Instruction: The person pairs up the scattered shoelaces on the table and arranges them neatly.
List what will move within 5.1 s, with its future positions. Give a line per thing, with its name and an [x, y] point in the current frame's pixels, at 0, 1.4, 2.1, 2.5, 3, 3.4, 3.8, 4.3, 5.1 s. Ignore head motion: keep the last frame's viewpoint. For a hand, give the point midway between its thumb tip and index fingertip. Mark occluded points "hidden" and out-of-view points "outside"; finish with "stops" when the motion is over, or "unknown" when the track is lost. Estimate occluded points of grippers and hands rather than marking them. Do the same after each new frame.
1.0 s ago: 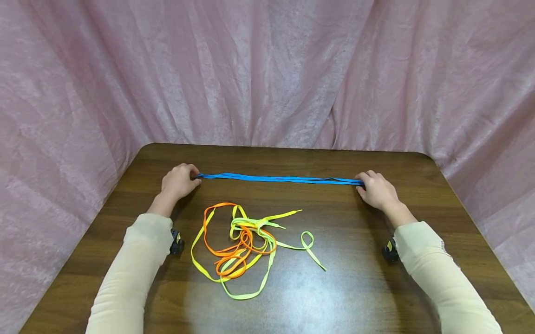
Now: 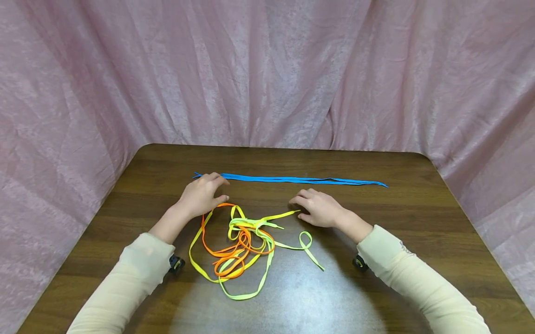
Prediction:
yellow shoelace: [247, 225] [251, 225] [264, 220] [276, 216] [271, 214] [267, 211] [268, 206] [273, 203] [282, 199]
left hand: [226, 192] [248, 218] [258, 222] [269, 223] [262, 220] [253, 216] [245, 212] [237, 209] [226, 205]
right hand: [292, 209] [288, 213] [298, 196] [298, 192] [309, 192] [324, 193] [339, 192] [359, 191] [385, 192]

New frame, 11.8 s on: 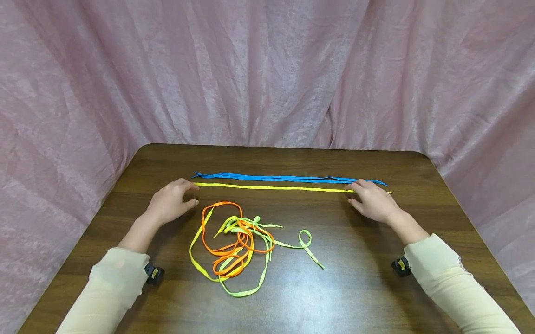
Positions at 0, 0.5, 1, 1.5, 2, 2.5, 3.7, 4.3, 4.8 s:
yellow shoelace: [220, 279] [220, 279] [220, 279] [221, 280] [221, 279] [220, 279] [220, 279] [238, 255] [258, 237]
light green shoelace: [257, 225] [257, 225] [257, 225] [257, 225] [257, 225] [257, 225] [257, 225] [249, 217] [262, 215]
left hand: [196, 195] [208, 210] [221, 226] [216, 230] [201, 220] [189, 213] [178, 211] [186, 210] [195, 210]
right hand: [344, 194] [314, 199] [296, 205] [278, 209] [257, 217] [237, 223] [235, 224] [259, 214] [281, 213]

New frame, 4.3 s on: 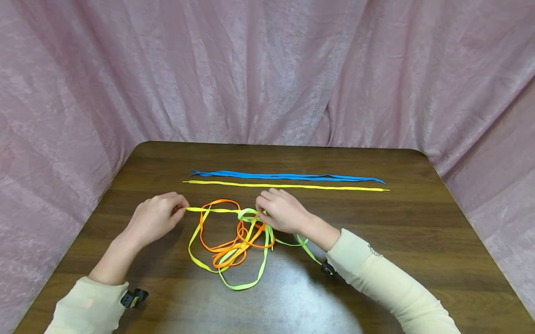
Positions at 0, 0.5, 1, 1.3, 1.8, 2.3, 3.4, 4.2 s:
yellow shoelace: [237, 253] [256, 236] [273, 217] [281, 217] [272, 231] [266, 231] [245, 226] [251, 216]
orange shoelace: [236, 243] [240, 241] [245, 234] stops
light green shoelace: [247, 215] [261, 214] [263, 216] [264, 216] [267, 221] [267, 221] hidden [275, 227]
right hand: [257, 212] [280, 211] [298, 218] [305, 220] [300, 224] [277, 216] [249, 228] [274, 219]

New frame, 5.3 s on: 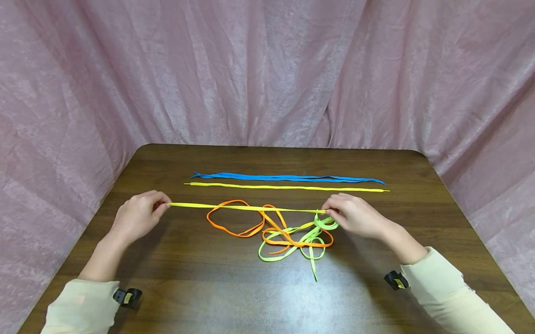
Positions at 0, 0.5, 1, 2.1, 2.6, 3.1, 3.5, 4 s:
yellow shoelace: [261, 209] [263, 206] [267, 206] [275, 205] [278, 203] [281, 197] [282, 193] [284, 189]
light green shoelace: [324, 224] [336, 223] stops
left hand: [168, 205] [162, 202] [159, 204] [155, 204] [162, 202] [170, 194] [174, 190] [179, 187]
right hand: [322, 213] [343, 212] [360, 211] [390, 207] [389, 203] [388, 197] [384, 193] [383, 191]

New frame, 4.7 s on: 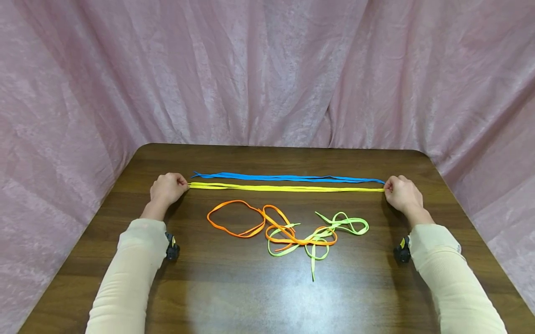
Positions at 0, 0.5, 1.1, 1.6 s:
left hand: [184, 186] [187, 187] [187, 185] [201, 187]
right hand: [384, 190] [384, 191] [382, 192] [360, 188]

